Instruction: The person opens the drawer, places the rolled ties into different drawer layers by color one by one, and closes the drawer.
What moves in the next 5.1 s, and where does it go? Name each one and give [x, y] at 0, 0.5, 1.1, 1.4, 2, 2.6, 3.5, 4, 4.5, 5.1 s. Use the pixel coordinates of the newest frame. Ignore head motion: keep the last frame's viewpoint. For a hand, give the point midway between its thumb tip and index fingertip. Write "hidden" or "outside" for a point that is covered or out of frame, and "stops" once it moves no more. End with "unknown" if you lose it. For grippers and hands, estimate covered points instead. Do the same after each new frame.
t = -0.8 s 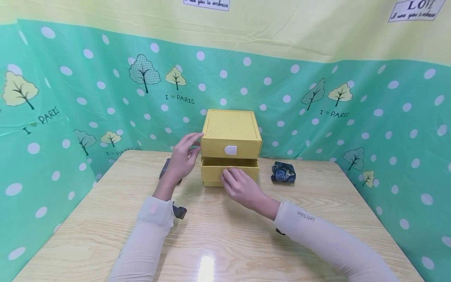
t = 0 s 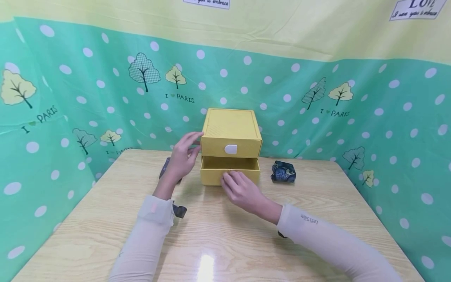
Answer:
yellow drawer with white tab: [230, 173] [230, 174] [230, 175] [230, 177] [230, 178] [229, 180] [230, 182] [231, 185] [230, 187] [230, 190]
right hand: [222, 180] [221, 182] [221, 184] [221, 185] [221, 189] [220, 192] [222, 197] [221, 202] [222, 206] [221, 213]

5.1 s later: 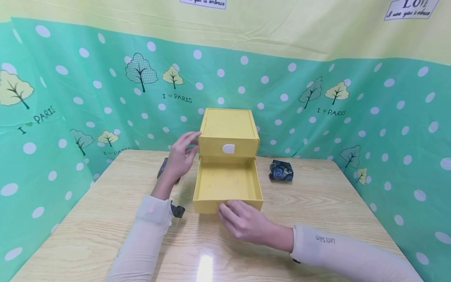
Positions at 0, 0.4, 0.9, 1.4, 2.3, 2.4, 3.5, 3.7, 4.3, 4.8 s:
blue patterned rolled tie: [281, 171] [281, 171] [281, 171] [281, 171] [281, 171] [281, 171] [281, 170] [280, 170] [280, 166] [282, 160]
right hand: [219, 212] [217, 216] [215, 219] [228, 197] [276, 162] [276, 163] [277, 171] [276, 171] [276, 168] [279, 161]

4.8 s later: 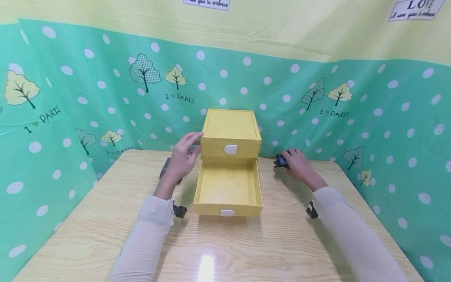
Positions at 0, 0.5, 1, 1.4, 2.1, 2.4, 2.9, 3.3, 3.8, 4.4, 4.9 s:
blue patterned rolled tie: [285, 161] [285, 151] [283, 146] [281, 146] [253, 159] [241, 165] [231, 173] [230, 176] [229, 181] stops
right hand: [281, 162] [283, 153] [282, 149] [279, 148] [252, 160] [239, 166] [228, 174] [226, 176] [224, 185] [225, 189] [225, 190]

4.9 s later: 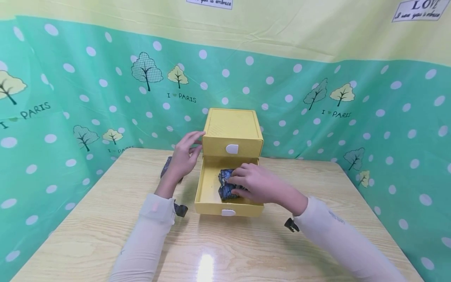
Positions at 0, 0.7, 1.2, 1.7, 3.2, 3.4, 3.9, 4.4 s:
yellow drawer with white tab: [229, 191] [229, 191] [229, 191] [229, 191] [230, 186] [231, 184] [231, 180] [231, 178]
right hand: [226, 190] [218, 207] [215, 222] [218, 216] [221, 204] [223, 200] [224, 194] [223, 189]

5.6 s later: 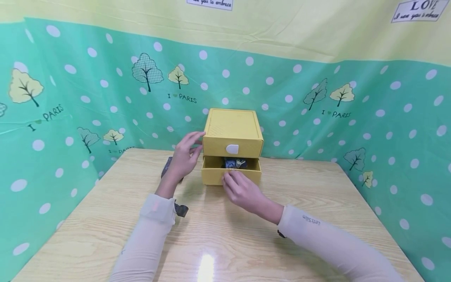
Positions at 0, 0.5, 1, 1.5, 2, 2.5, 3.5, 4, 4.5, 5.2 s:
right hand: [223, 178] [223, 174] [223, 171] [222, 170] [223, 168] [223, 166] [225, 165] [241, 146] [259, 136] [259, 144]

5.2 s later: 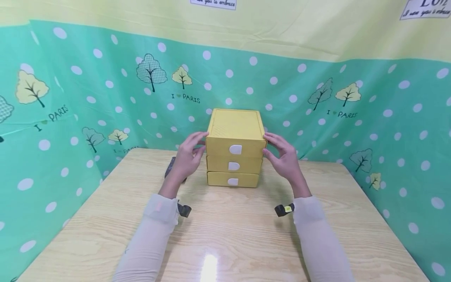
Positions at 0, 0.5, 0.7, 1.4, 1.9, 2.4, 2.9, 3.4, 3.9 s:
left hand: [204, 140] [203, 138] [201, 136] [226, 165] [235, 186] [233, 184] [233, 184] [233, 185] [233, 188]

